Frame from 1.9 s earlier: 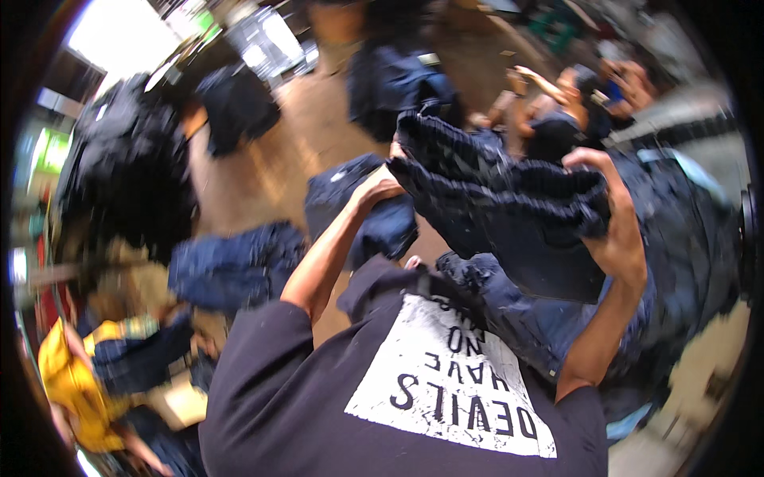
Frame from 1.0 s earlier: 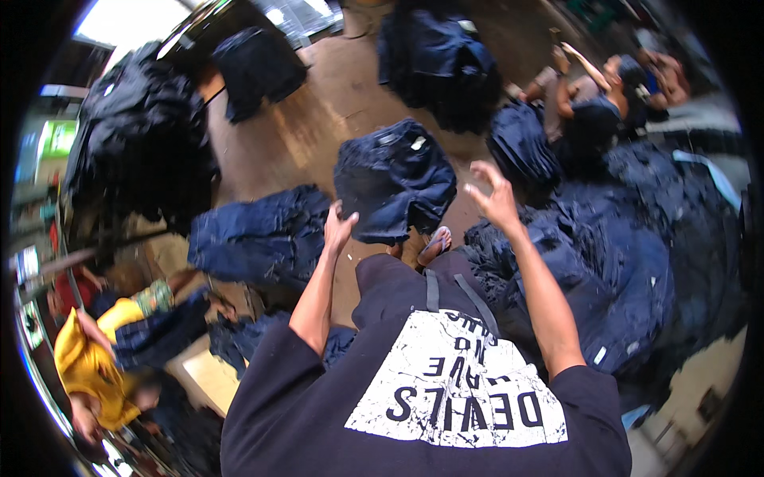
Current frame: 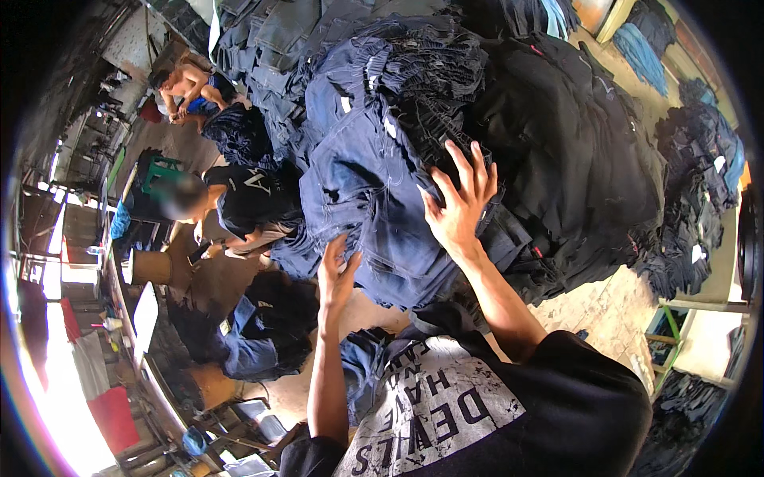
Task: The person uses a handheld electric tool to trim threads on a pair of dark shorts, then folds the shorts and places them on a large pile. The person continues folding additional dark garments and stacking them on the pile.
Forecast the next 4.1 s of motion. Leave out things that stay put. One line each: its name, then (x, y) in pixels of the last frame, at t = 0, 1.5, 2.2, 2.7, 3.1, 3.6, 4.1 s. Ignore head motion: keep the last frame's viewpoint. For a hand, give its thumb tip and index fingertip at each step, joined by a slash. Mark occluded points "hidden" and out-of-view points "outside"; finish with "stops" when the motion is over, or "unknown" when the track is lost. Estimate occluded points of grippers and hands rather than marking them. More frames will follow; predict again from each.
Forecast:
bundle of dark denim shorts: (376, 203) (363, 193) (407, 193) (399, 185) (346, 224) (388, 366) (381, 365)
left hand: (359, 255)/(344, 236) (367, 209)/(346, 191) (434, 190)/(415, 149) (430, 194)/(410, 160) (268, 322)/(259, 310) (362, 434)/(357, 422) (384, 436)/(388, 425)
right hand: (426, 193)/(432, 176) (403, 245)/(389, 221) (459, 190)/(488, 175) (454, 178)/(476, 155) (318, 213)/(285, 164) (311, 438)/(292, 425) (327, 395)/(304, 375)

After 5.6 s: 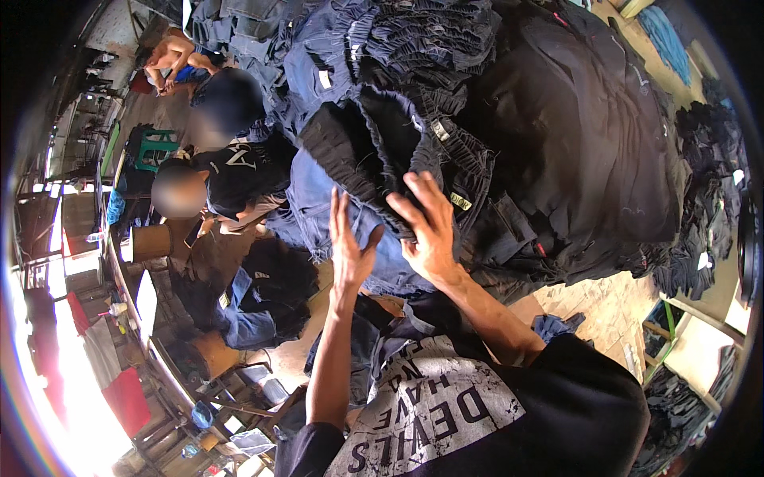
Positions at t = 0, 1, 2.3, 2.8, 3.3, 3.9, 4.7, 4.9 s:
bundle of dark denim shorts: (364, 191) (389, 188) (354, 375) (343, 356) stops
bundle of dark denim shorts: hidden hidden hidden (409, 213) (409, 213) (391, 191) stops
left hand: (378, 229)/(346, 198) (403, 190)/(393, 165) (379, 387)/(380, 396) (366, 372)/(337, 383) (370, 387)/(339, 391) (356, 318)/(343, 304) (416, 212)/(400, 171) (419, 238)/(408, 197)
right hand: (406, 231)/(395, 195) (450, 178)/(462, 157) (324, 383)/(299, 383) (333, 386)/(318, 383) (337, 292)/(332, 286) (448, 179)/(457, 157) (450, 174)/(495, 155) (448, 180)/(486, 155)

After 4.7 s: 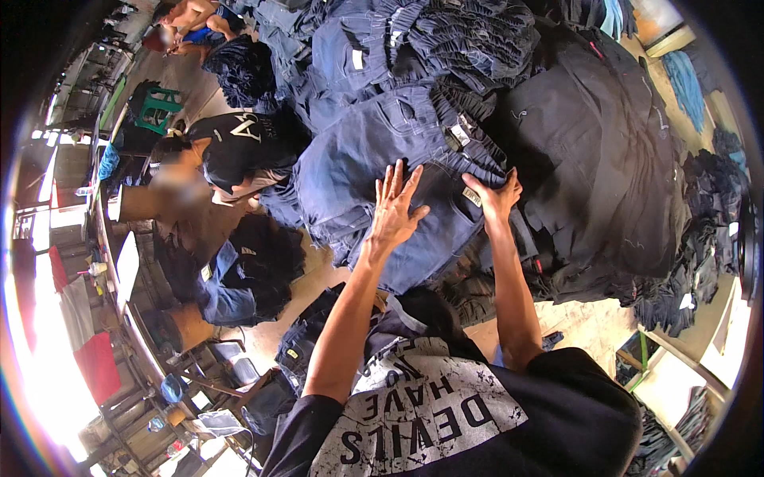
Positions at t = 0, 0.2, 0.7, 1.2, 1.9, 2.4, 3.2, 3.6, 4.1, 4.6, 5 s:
bundle of dark denim shorts: (400, 185) (398, 183) (398, 190) (318, 335) (322, 350) stops
bundle of dark denim shorts: hidden hidden hidden hidden (446, 159) (446, 159) (387, 190) (398, 196) (411, 193) (304, 265) (359, 338)
left hand: (427, 210)/(419, 166) (426, 237)/(422, 193) (398, 216)/(386, 195) (298, 384)/(272, 375) (332, 384)/(329, 408) (317, 358)/(291, 361) (351, 307)/(318, 290) (426, 199)/(401, 150) (427, 212)/(422, 182) (266, 323)/(243, 309) (342, 408)/(332, 398)
right hand: (466, 178)/(511, 167) (463, 184)/(504, 165) (443, 200)/(458, 171) (310, 358)/(261, 355) (342, 363)/(326, 356) (475, 298)/(477, 285) (443, 209)/(452, 197) (464, 189)/(493, 178) (468, 195)/(493, 182) (300, 386)/(260, 378) (294, 414)/(269, 404)

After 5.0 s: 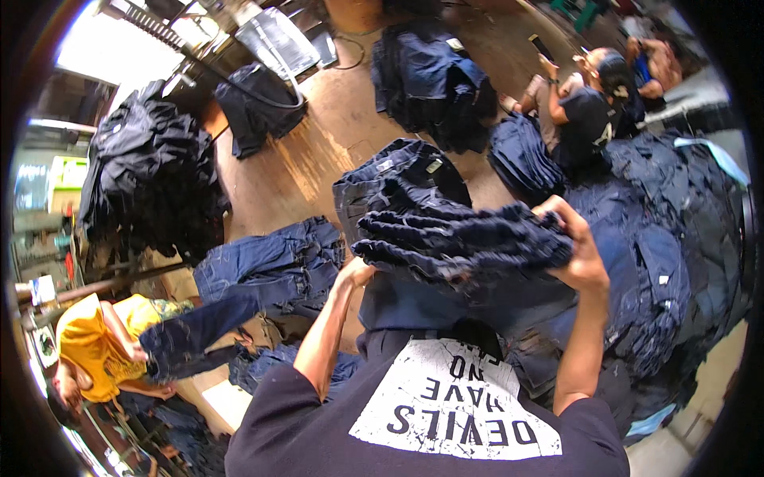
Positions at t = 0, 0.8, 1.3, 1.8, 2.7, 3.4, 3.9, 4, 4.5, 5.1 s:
bundle of dark denim shorts: (460, 256) (404, 212) (403, 200) (403, 200) (403, 200) (403, 200) (403, 200) (403, 200) (403, 200) hidden
bundle of dark denim shorts: hidden (570, 284) (570, 284) (571, 282) (601, 294) (596, 287) (593, 279) (600, 267) (633, 243) (411, 219)
left hand: (391, 253)/(390, 231) (386, 212)/(336, 188) (367, 223)/(336, 195) (485, 246)/(498, 205) (588, 311)/(600, 298) (583, 311)/(592, 304) (584, 284)/(586, 278) (576, 264)/(575, 262) (546, 189)/(547, 130) (357, 230)/(349, 218)
right hand: (527, 262)/(537, 224) (375, 176)/(385, 146) (459, 195)/(472, 173) (578, 344)/(570, 357) (587, 328)/(597, 339) (588, 324)/(593, 345) (582, 317)/(593, 329) (590, 310)/(602, 317) (639, 303)/(667, 285) (445, 177)/(441, 137)

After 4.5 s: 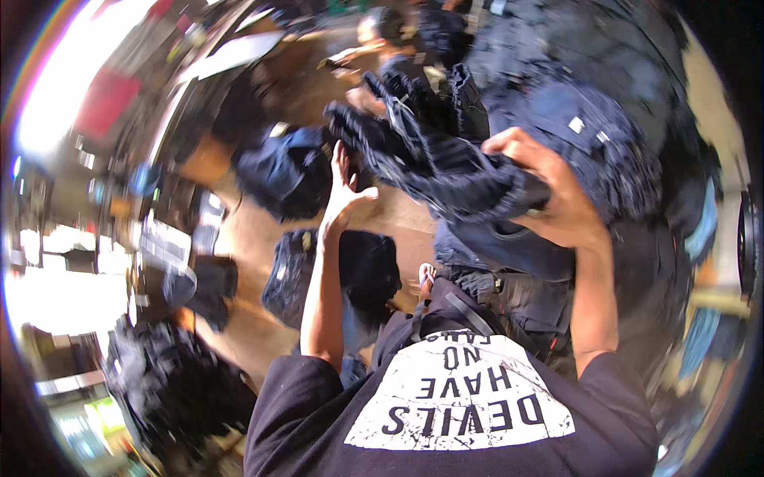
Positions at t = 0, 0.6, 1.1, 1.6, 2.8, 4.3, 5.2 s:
bundle of dark denim shorts: (448, 167) (330, 295) (330, 282) (323, 271) (323, 271) (323, 271) hidden
bundle of dark denim shorts: hidden hidden (510, 218) (510, 218) (495, 205) (371, 317) (313, 285)
left hand: (377, 194)/(343, 151) (304, 332)/(297, 327) (309, 320)/(297, 317) (297, 328)/(287, 323) (492, 241)/(514, 220) (334, 350)/(329, 335) (310, 318)/(300, 322)
right hand: (496, 211)/(499, 166) (306, 259)/(284, 235) (296, 302)/(268, 278) (425, 232)/(429, 220) (527, 240)/(534, 257) (378, 311)/(346, 298) (280, 299)/(263, 275)

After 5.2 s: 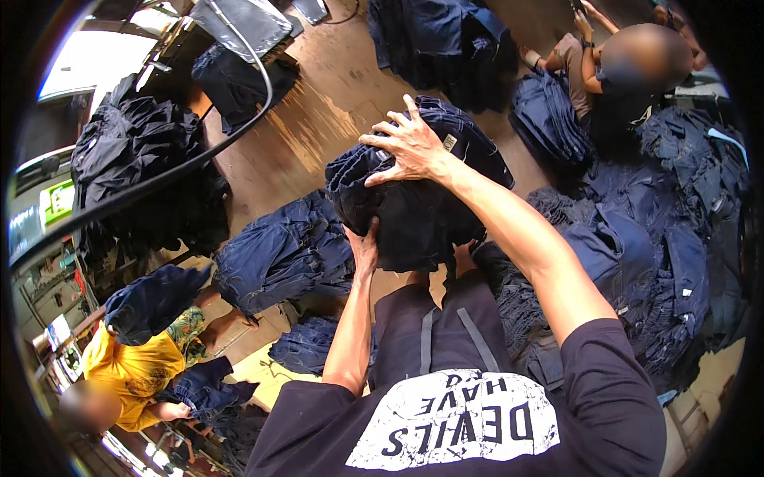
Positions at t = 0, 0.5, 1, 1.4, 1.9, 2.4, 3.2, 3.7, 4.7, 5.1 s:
bundle of dark denim shorts: (415, 191) (420, 190) (448, 188) (448, 188) (448, 188) (448, 188) hidden hidden hidden hidden
bundle of dark denim shorts: (591, 256) (591, 256) (591, 256) (589, 262) (611, 256) (615, 283) (448, 220) (419, 195) (453, 199) (453, 199)
left hand: (374, 215)/(351, 205) (380, 217)/(356, 211) (362, 234)/(345, 238) (526, 249)/(528, 232) (567, 287)/(587, 278) (607, 303)/(621, 286) (388, 251)/(378, 231) (366, 208)/(348, 194) (394, 284)/(385, 274) (480, 226)/(474, 219)
right hand: (369, 184)/(363, 135) (381, 182)/(375, 132) (596, 294)/(597, 301) (589, 298)/(583, 319) (595, 306)/(620, 311) (610, 311)/(612, 310) (510, 177)/(502, 137) (372, 180)/(366, 132) (582, 330)/(586, 325) (542, 343)/(544, 340)

